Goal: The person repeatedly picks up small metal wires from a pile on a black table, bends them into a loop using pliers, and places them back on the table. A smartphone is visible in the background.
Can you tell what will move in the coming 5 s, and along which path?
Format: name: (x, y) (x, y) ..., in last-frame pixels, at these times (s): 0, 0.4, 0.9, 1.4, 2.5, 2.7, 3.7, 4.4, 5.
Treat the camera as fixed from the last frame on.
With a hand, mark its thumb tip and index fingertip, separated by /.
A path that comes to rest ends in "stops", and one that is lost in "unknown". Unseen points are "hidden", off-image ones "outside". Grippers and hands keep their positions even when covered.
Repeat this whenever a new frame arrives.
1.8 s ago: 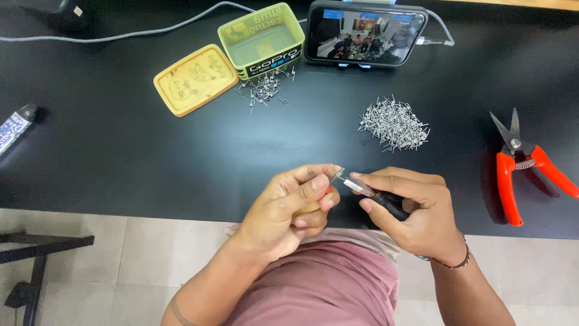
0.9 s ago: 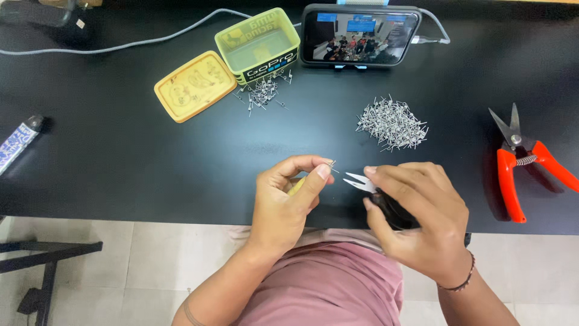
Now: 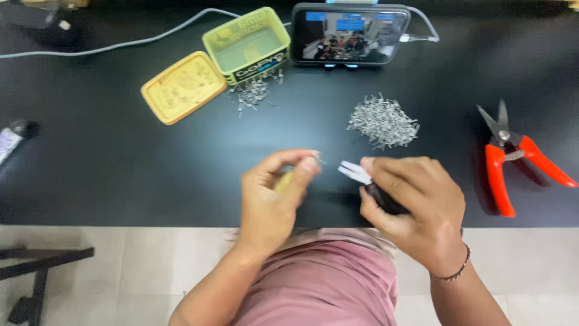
black-handled pliers: (375, 187) (410, 165) (395, 175) (409, 179) (356, 190) (352, 191) (364, 199) (353, 191) (353, 187)
yellow-handled looping tool: (288, 179) (269, 162) (277, 168) (319, 198) (275, 186) (277, 186) (276, 191) (280, 189) (283, 179)
small metal wire: hidden hidden (370, 165) (369, 168) (307, 166) (313, 170) (309, 176) (311, 167) (310, 159)
left hand: (312, 163)/(316, 157) (286, 153)/(259, 103) (297, 161)/(285, 127) (343, 191)/(355, 166) (299, 172)/(304, 166) (304, 173)/(308, 167) (300, 176)/(296, 163) (310, 180)/(310, 165) (303, 165)/(296, 152)
right hand: (362, 181)/(364, 170) (407, 170)/(404, 165) (377, 167)/(375, 163) (371, 172)/(373, 168) (338, 191)/(333, 165) (332, 192)/(329, 166) (347, 202)/(343, 173) (335, 193)/(331, 167) (338, 193)/(329, 166)

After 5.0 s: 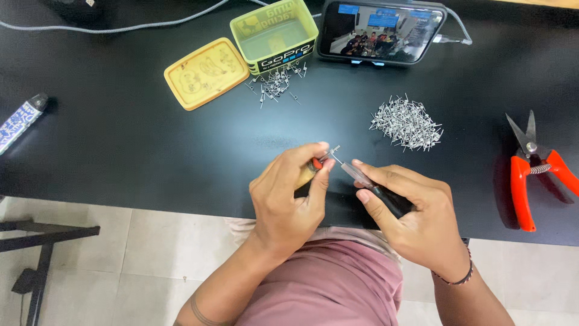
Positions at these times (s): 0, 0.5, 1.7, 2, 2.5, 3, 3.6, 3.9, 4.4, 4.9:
black-handled pliers: (376, 188) (378, 190) (380, 193) (382, 193) (383, 193) (388, 193) (440, 171) (445, 173) (420, 175) (436, 193)
yellow-handled looping tool: (306, 174) (301, 176) (306, 185) (310, 189) (310, 186) (307, 182) (282, 163) (283, 163) (301, 173) (347, 205)
small metal wire: (335, 156) (337, 160) (342, 169) (345, 170) (345, 169) (344, 167) hidden hidden hidden hidden
small metal wire: hidden hidden hidden hidden hidden hidden hidden hidden (401, 168) (389, 183)
left hand: (327, 161)/(322, 148) (328, 170)/(330, 155) (332, 178)/(338, 167) (340, 182)/(340, 160) (335, 178)/(342, 167) (333, 167)/(339, 164) (302, 151)/(286, 113) (303, 153)/(296, 127) (323, 166)/(321, 141) (379, 205)/(390, 185)
right hand: (360, 193)/(353, 165) (360, 195)/(356, 167) (363, 196)/(356, 172) (365, 195)/(357, 172) (365, 194)/(359, 171) (370, 198)/(363, 171) (433, 167)/(427, 152) (435, 169)/(420, 160) (409, 170)/(410, 167) (395, 186)/(398, 184)

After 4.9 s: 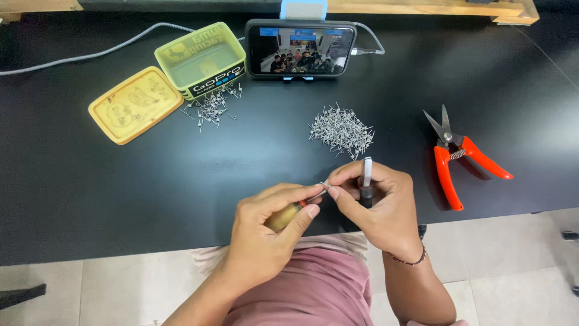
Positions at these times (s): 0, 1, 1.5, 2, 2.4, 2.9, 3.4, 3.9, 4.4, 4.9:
black-handled pliers: (365, 188) (323, 200) stops
yellow-handled looping tool: (287, 214) (245, 201) (250, 200) (247, 199) (240, 198) (244, 195) (248, 200) (253, 192) (253, 195) (259, 198)
small metal wire: (325, 186) (279, 177) (284, 180) (282, 182) (274, 179) (273, 169) (280, 175) (282, 167) (285, 174) (284, 175)
left hand: (316, 208)/(323, 188) (270, 183)/(278, 177) (274, 183)/(287, 190) (276, 185)/(277, 191) (266, 180)/(268, 172) (274, 183)/(274, 168) (278, 188)/(280, 172) (275, 175)/(274, 163) (276, 185)/(280, 172) (274, 183)/(275, 173)
right hand: (331, 187)/(332, 185) (307, 202)/(303, 179) (307, 204)/(302, 181) (310, 206)/(306, 178) (309, 205)/(305, 178) (311, 201)/(306, 182) (303, 199)/(300, 181) (308, 202)/(306, 182) stops

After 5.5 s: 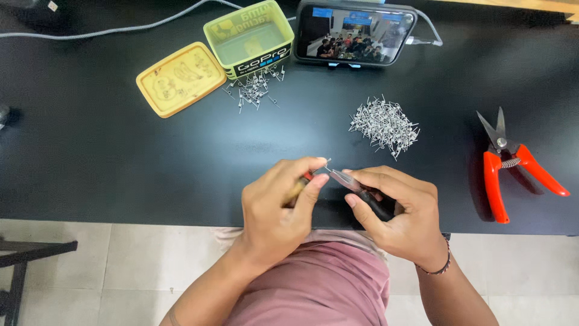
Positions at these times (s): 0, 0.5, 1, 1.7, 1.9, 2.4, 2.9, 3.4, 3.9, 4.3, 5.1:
black-handled pliers: (365, 193) (365, 193) (369, 197) (362, 203) (376, 228) (379, 243) (376, 231) (416, 167) (409, 163) (409, 183) (361, 198)
yellow-handled looping tool: (298, 187) (291, 190) (286, 180) (284, 185) (283, 207) (292, 222) (286, 208) (266, 164) (288, 177) (319, 209) (282, 191)
small metal wire: (327, 168) (328, 169) (325, 166) (325, 172) (320, 207) (318, 233) (319, 211) (296, 67) stops
small metal wire: hidden hidden hidden hidden hidden hidden hidden hidden hidden (368, 178) (318, 176)
left hand: (321, 178)/(323, 162) (324, 180)/(324, 163) (318, 165)/(322, 169) (314, 173)/(318, 169) (315, 205)/(318, 205) (318, 231)/(319, 226) (315, 205)/(317, 206) (285, 155)/(268, 111) (310, 174)/(304, 143) (350, 203)/(362, 179) (311, 181)/(313, 173)
right hand: (348, 195)/(346, 177) (348, 198)/(346, 179) (363, 203)/(358, 178) (348, 199)/(353, 183) (363, 227)/(360, 200) (364, 241)/(363, 221) (366, 227)/(361, 208) (410, 168)/(406, 161) (398, 163)/(402, 162) (369, 180)/(376, 183) (343, 201)/(342, 174)

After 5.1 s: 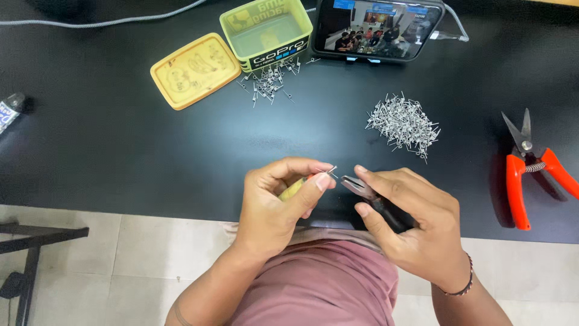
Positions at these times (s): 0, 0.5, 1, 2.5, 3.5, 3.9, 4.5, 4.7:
black-handled pliers: (377, 199) (376, 199) (372, 200) (369, 190) (376, 197) stops
yellow-handled looping tool: (295, 188) (297, 190) (294, 189) (298, 180) (292, 183) (305, 196) (306, 201) (309, 199)
small metal wire: (333, 175) (337, 176) (333, 175) (330, 159) (333, 169) (342, 171) stops
left hand: (325, 179)/(328, 171) (329, 181)/(334, 173) (326, 175)/(320, 185) (318, 163)/(324, 150) (317, 176)/(328, 165) (330, 170)/(334, 165) (333, 174)/(334, 166) (327, 178)/(338, 170)

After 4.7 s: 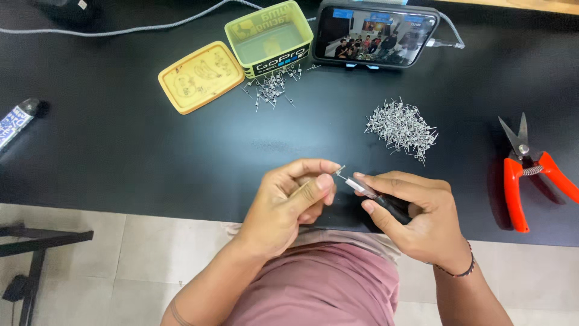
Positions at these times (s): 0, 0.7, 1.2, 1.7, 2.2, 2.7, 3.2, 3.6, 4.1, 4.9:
black-handled pliers: (378, 197) (379, 201) (382, 203) (398, 213) (414, 244) (398, 214) (328, 98) (313, 74) (343, 177) (368, 236)
yellow-handled looping tool: (310, 199) (317, 206) (308, 191) (309, 199) (312, 239) (252, 165) (251, 171) (241, 170) (247, 198) (286, 216)
small metal wire: (312, 67) (312, 67) (312, 67) (312, 67) (312, 67) (312, 67) (312, 67) (311, 107) (310, 173) (322, 209)
small metal wire: (341, 174) (343, 180) (345, 179) (336, 188) (334, 257) hidden hidden hidden hidden hidden
left hand: (327, 179)/(338, 171) (329, 185)/(339, 182) (337, 179)/(341, 176) (334, 195)/(337, 182) (340, 255)/(337, 238) (268, 152)/(246, 112) (270, 161)/(268, 148) (263, 161)/(259, 150) (285, 197)/(278, 173) (319, 216)/(311, 202)
right hand: (363, 202)/(358, 178) (362, 205)/(359, 183) (367, 208)/(363, 182) (374, 213)/(379, 186) (390, 241)/(390, 215) (380, 212)/(381, 193) (326, 104)/(323, 95) (316, 78)/(315, 72) (307, 176)/(309, 173) (331, 211)/(335, 211)

